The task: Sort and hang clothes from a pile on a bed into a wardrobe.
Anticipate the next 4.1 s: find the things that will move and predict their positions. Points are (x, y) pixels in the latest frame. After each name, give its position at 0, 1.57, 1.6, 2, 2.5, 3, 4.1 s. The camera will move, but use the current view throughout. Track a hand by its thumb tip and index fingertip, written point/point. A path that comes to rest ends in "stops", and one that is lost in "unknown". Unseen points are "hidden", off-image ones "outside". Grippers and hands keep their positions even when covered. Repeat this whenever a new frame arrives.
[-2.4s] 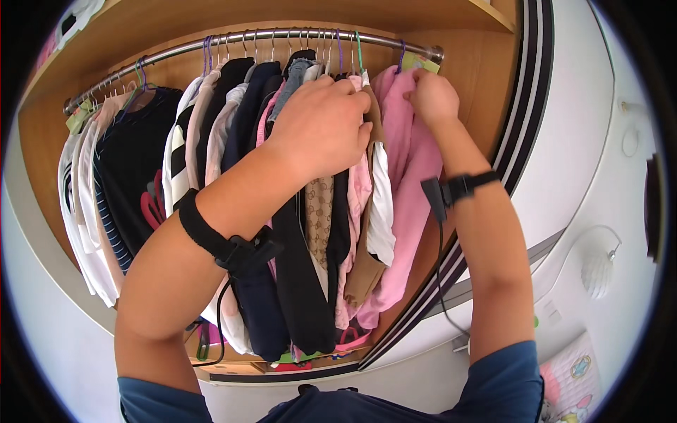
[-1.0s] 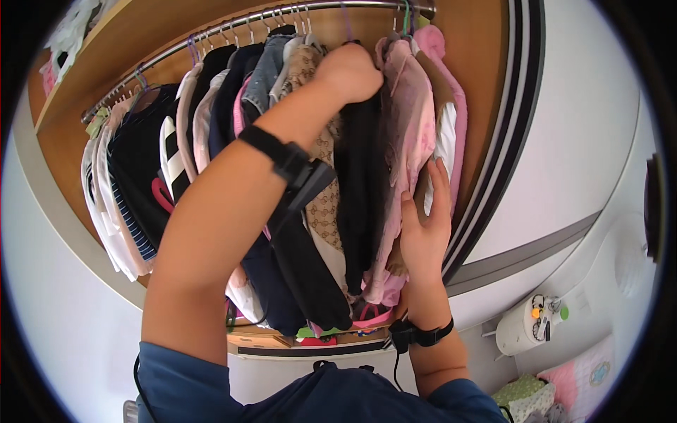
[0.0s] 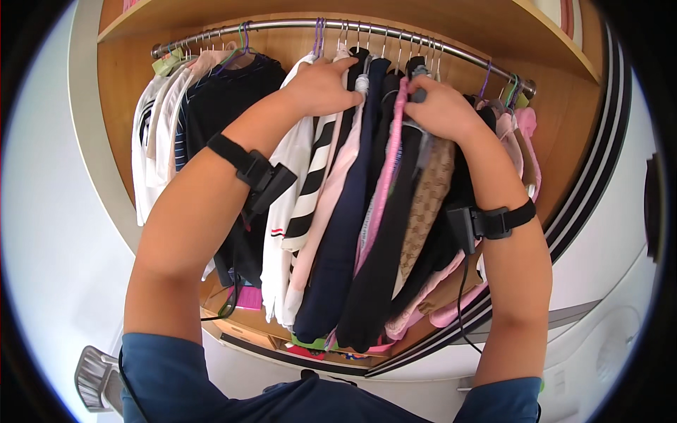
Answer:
denim and black jacket: (394, 222) (398, 295) (397, 295) (456, 182) stops
navy jacket: (341, 233) (381, 263) (380, 263) (421, 217) (438, 210) (415, 216) hidden
black and white striped sweater: (309, 190) (321, 214) (321, 216) (320, 191) (337, 190) (337, 190) (346, 203)
white hoodie with red stripe: (286, 201) (297, 247) (297, 249) (297, 154) (318, 167) (306, 167) (303, 176)
left hand: (357, 97)/(354, 57) (326, 139)/(309, 91) (324, 143)/(309, 94) (290, 247)/(286, 222) (292, 298)/(290, 282) (266, 297)/(266, 288) (194, 288)/(202, 285)
right hand: (409, 106)/(415, 95) (399, 177)/(421, 139) (395, 183)/(417, 144) (379, 254)/(411, 235) (379, 300)/(405, 285) (373, 300)/(397, 284) (326, 107)/(330, 77)

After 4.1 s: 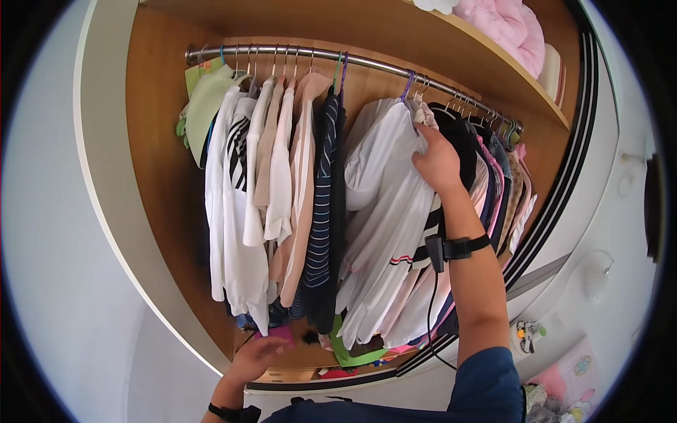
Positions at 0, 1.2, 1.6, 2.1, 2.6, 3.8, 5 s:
navy jacket: hidden (445, 300) (440, 281) (400, 226) (432, 242) stops
pale pink and white jacket: (428, 296) (440, 263) (423, 258) (394, 224) (413, 236) stops
black turtleneck: (457, 143) (424, 205) (408, 205) (406, 185) stops
black and white striped sweater: (429, 227) (374, 219) stops
white hoodie with red stripe: (386, 211) (363, 214) stops
white top with black stripes: (241, 206) (241, 206) (241, 206) (241, 206) (241, 206) (234, 234) (290, 290)
peach top: (301, 190) (301, 190) (301, 190) (301, 190) (301, 190) (301, 190) (312, 228)
left hand: (282, 351)/(287, 344) (295, 348)/(300, 342) (298, 352)/(301, 346) (304, 349)/(308, 344) (317, 348)/(320, 344) (253, 119)/(235, 113) (313, 122)/(306, 100)
right hand: (417, 153)/(416, 127) (454, 151)/(465, 148) (422, 149)/(438, 132) (377, 274)/(397, 256) (436, 269)/(445, 258) (437, 289)/(459, 268) (448, 297)/(470, 275)

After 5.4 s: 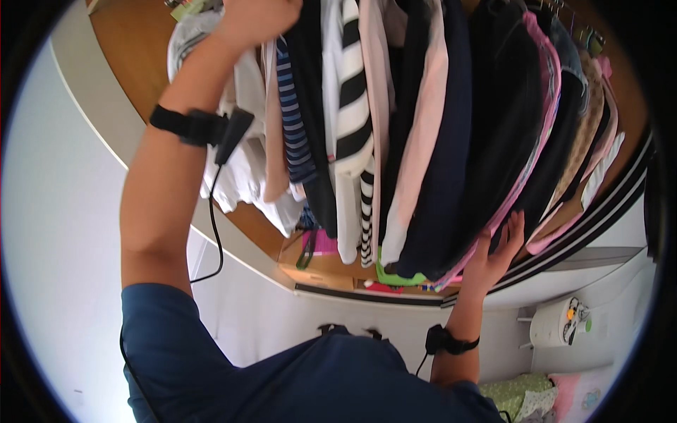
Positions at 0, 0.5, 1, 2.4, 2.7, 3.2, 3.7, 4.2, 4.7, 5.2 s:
peach top: (274, 127) (280, 160) (260, 157) hidden hidden hidden hidden hidden hidden hidden
left hand: outside outside (310, 7)/outside (432, 379)/(436, 387) (429, 417)/(427, 421) outside outside outside outside outside
right hand: (490, 233)/(521, 212) (493, 231)/(514, 211) (498, 254)/(523, 234) outside outside outside outside outside outside outside

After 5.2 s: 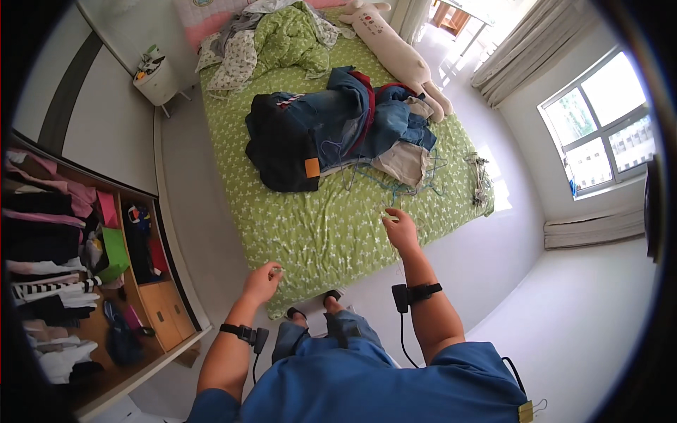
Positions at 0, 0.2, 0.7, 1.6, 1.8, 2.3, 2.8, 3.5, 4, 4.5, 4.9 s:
black shorts with tan patch: (281, 146) (281, 146) (281, 146) (281, 146) (281, 146) (281, 146) (281, 146) (281, 146) (281, 146) (279, 144) (284, 127)
beige trousers: (402, 162) (402, 162) (402, 162) (402, 162) (402, 162) (402, 162) (402, 162) (402, 162) (402, 162) (402, 162) (327, 126)
pale wire hanger: (394, 203) (394, 203) (394, 203) (394, 203) (382, 223) (420, 194) hidden hidden hidden hidden hidden
purple wire hanger: (336, 157) (336, 157) (336, 157) (336, 157) (336, 157) (336, 157) (336, 157) (436, 163) (434, 182) stops
left hand: (282, 275)/(280, 270) (288, 284)/(284, 279) (287, 272)/(285, 265) (306, 250)/(299, 237) (305, 247)/(298, 234) (302, 255)/(296, 242) (301, 259)/(296, 247) (297, 260)/(294, 248) (305, 257)/(301, 245) stops
right hand: (383, 220)/(386, 213) (383, 231)/(388, 223) (355, 251)/(358, 245) (365, 221)/(374, 209) (368, 221)/(366, 215) (428, 194)/(424, 186) (332, 176)/(336, 157) (428, 167)/(424, 164) (371, 168)/(380, 149) (312, 150)/(306, 141) (329, 115)/(326, 104)

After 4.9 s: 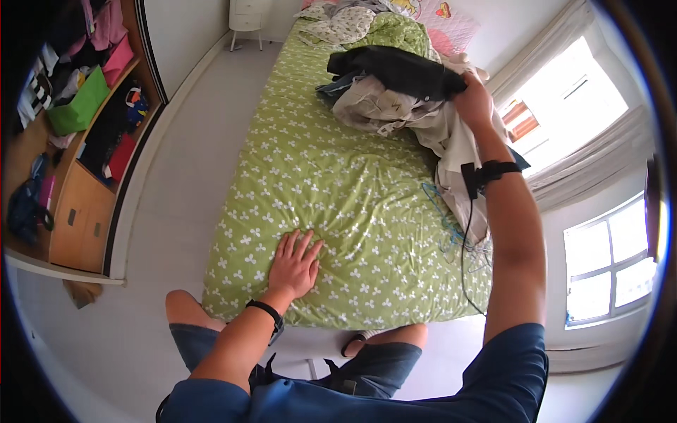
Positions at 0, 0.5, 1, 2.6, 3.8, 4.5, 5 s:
black shorts with tan patch: (400, 72) (365, 121) (342, 180) (526, 291) (491, 271) stops
bunch of red-lined blue jeans: (452, 147) (452, 147) (452, 147) (452, 147) (429, 149) (435, 156) (428, 151)
beige trousers: (423, 118) (404, 166) (402, 233) (370, 246) stops
left hand: (316, 262)/(320, 242) (318, 261)/(319, 240) (308, 255)/(309, 234) (359, 298)/(381, 267) (295, 266)/(300, 247) stops
right hand: (456, 92)/(458, 80) (451, 124)/(456, 113) (366, 232)/(364, 215) (520, 299)/(526, 292) (406, 161)/(413, 140) (386, 195)/(391, 179) (402, 181)/(408, 170)

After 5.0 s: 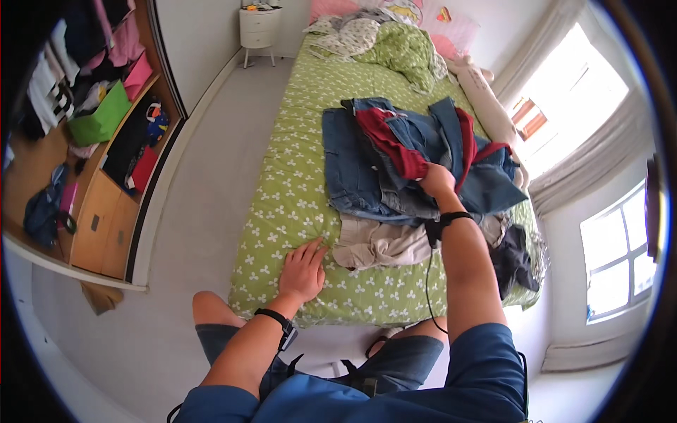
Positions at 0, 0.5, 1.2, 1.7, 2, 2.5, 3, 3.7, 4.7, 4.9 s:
bunch of red-lined blue jeans: (439, 150) (468, 57) (427, 147) stops
light blue denim shorts: (407, 203) (407, 203) (407, 203) (433, 208) (376, 291) (359, 338) (391, 310) (525, 258) (516, 274) (516, 274)
beige trousers: (383, 243) (383, 243) (383, 243) (383, 243) (383, 243) (383, 243) (383, 243) (383, 243) (437, 186) (476, 172)
left hand: (320, 266)/(325, 248) (322, 267)/(325, 247) (321, 266)/(325, 247) (316, 263)/(322, 245) (317, 276)/(317, 257) (323, 269)/(327, 275) (356, 248)/(348, 247) (317, 252)/(319, 243) (307, 251)/(312, 251) (310, 251)/(315, 251)
right hand: (417, 178)/(422, 168) outside (387, 200)/(390, 184) (407, 227)/(410, 233) (345, 358)/(333, 351) (433, 286)/(422, 281) (435, 279)/(435, 239) (575, 229)/(577, 229) (500, 195)/(493, 184) (566, 169)/(556, 146)

